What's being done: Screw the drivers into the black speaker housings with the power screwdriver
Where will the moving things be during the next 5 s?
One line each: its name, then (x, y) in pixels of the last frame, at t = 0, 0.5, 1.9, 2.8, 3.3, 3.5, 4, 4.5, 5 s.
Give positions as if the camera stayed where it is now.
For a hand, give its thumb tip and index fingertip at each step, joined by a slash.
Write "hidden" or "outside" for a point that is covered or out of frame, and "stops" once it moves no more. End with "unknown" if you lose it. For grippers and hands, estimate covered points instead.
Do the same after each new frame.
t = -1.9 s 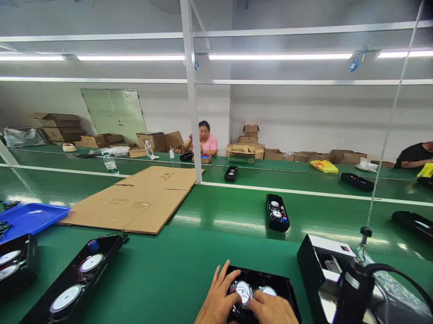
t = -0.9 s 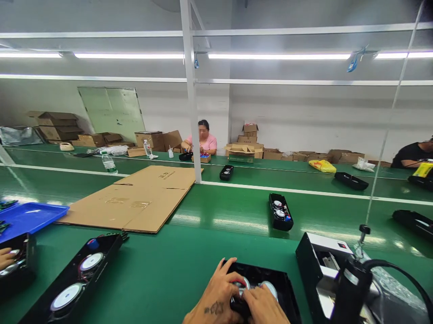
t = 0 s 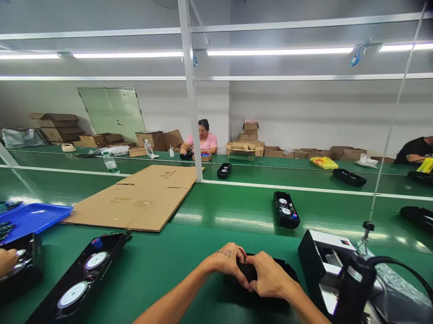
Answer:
black speaker housing: (260, 279) (261, 280) (259, 293) (265, 290) stops
black power screwdriver: (354, 285) (354, 285) (364, 307) (394, 323) outside (365, 322) (334, 310) outside outside
left hand: (250, 296)/(236, 272) (249, 294)/(233, 269) (250, 306)/(243, 306) (258, 304)/(253, 303) stops
right hand: (254, 290)/(245, 272) (253, 285)/(247, 274) (336, 290)/(339, 287) (360, 303)/(363, 296) (334, 303)/(335, 299) (323, 299)/(325, 296) (305, 293)/(309, 293) outside outside

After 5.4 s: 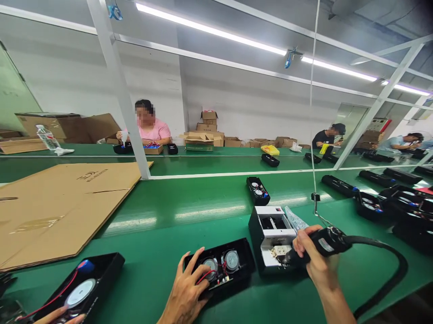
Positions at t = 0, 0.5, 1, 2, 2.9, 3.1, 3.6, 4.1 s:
black power screwdriver: (317, 247) (309, 274) (286, 268) (277, 274) (320, 242) (310, 239) (271, 270) (238, 262)
left hand: (214, 286)/(207, 288) (213, 287)/(208, 288) (214, 287)/(208, 289) (213, 288)/(208, 288) (214, 284)/(206, 283) (215, 285)/(208, 284) (219, 288)/(211, 286) (218, 287)/(214, 283)
right hand: (298, 231)/(305, 237) (292, 262)/(287, 265) (262, 261)/(260, 264) (250, 267)/(253, 274) (302, 227)/(308, 232) (289, 228)/(297, 235) (246, 266)/(243, 270) (219, 263)/(221, 265)

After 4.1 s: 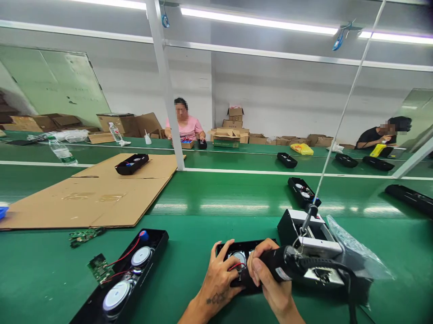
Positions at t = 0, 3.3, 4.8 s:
black speaker housing: (245, 265) (253, 195) (253, 195)
black speaker housing: (127, 278) (122, 285) (254, 274)
black power screwdriver: (276, 264) hidden (335, 260)
left hand: (247, 281)/(243, 275) outside (233, 285)/(236, 291)

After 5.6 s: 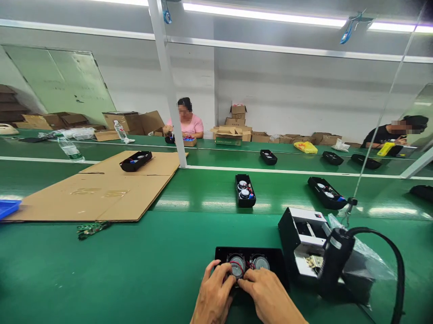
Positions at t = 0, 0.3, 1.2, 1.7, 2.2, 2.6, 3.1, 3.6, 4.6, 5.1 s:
black speaker housing: (250, 274) (251, 275) (251, 262) (252, 257) (250, 254) (249, 255) (251, 256) (251, 273) (253, 267) (253, 268)
black power screwdriver: (336, 258) (336, 258) (336, 258) (336, 258) (336, 258) (336, 258) (336, 258) (336, 258) (367, 258) (391, 313)
left hand: (223, 291)/(235, 285) (224, 287)/(235, 284) (233, 284)/(237, 272) (238, 276)/(232, 263) (239, 268)/(228, 256) (240, 268)/(231, 256) (241, 269)/(231, 260) (237, 290)/(236, 285) (243, 280)/(239, 281) (242, 278)/(238, 282)
right hand: (251, 286)/(238, 290) (253, 290)/(240, 293) (252, 285)/(238, 281) (247, 272)/(240, 260) (244, 265)/(238, 259) (241, 268)/(242, 260) (243, 267)/(239, 263) (341, 258)/(357, 249) (334, 244)/(344, 249) (375, 295)/(362, 290)

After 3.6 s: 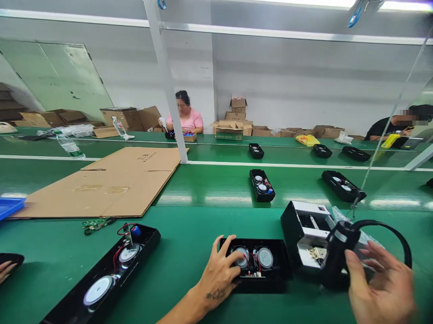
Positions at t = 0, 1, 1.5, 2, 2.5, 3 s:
black power screwdriver: (339, 252) (372, 250) (398, 304) (354, 288) (349, 286) (342, 288)
left hand: (241, 281)/(240, 276) (246, 271)/(243, 272) stops
right hand: (345, 249)/(361, 241) (338, 237)/(349, 241) (384, 287)/(369, 281) (323, 271)/(321, 273) (319, 269)/(317, 271) (308, 270)/(309, 275)

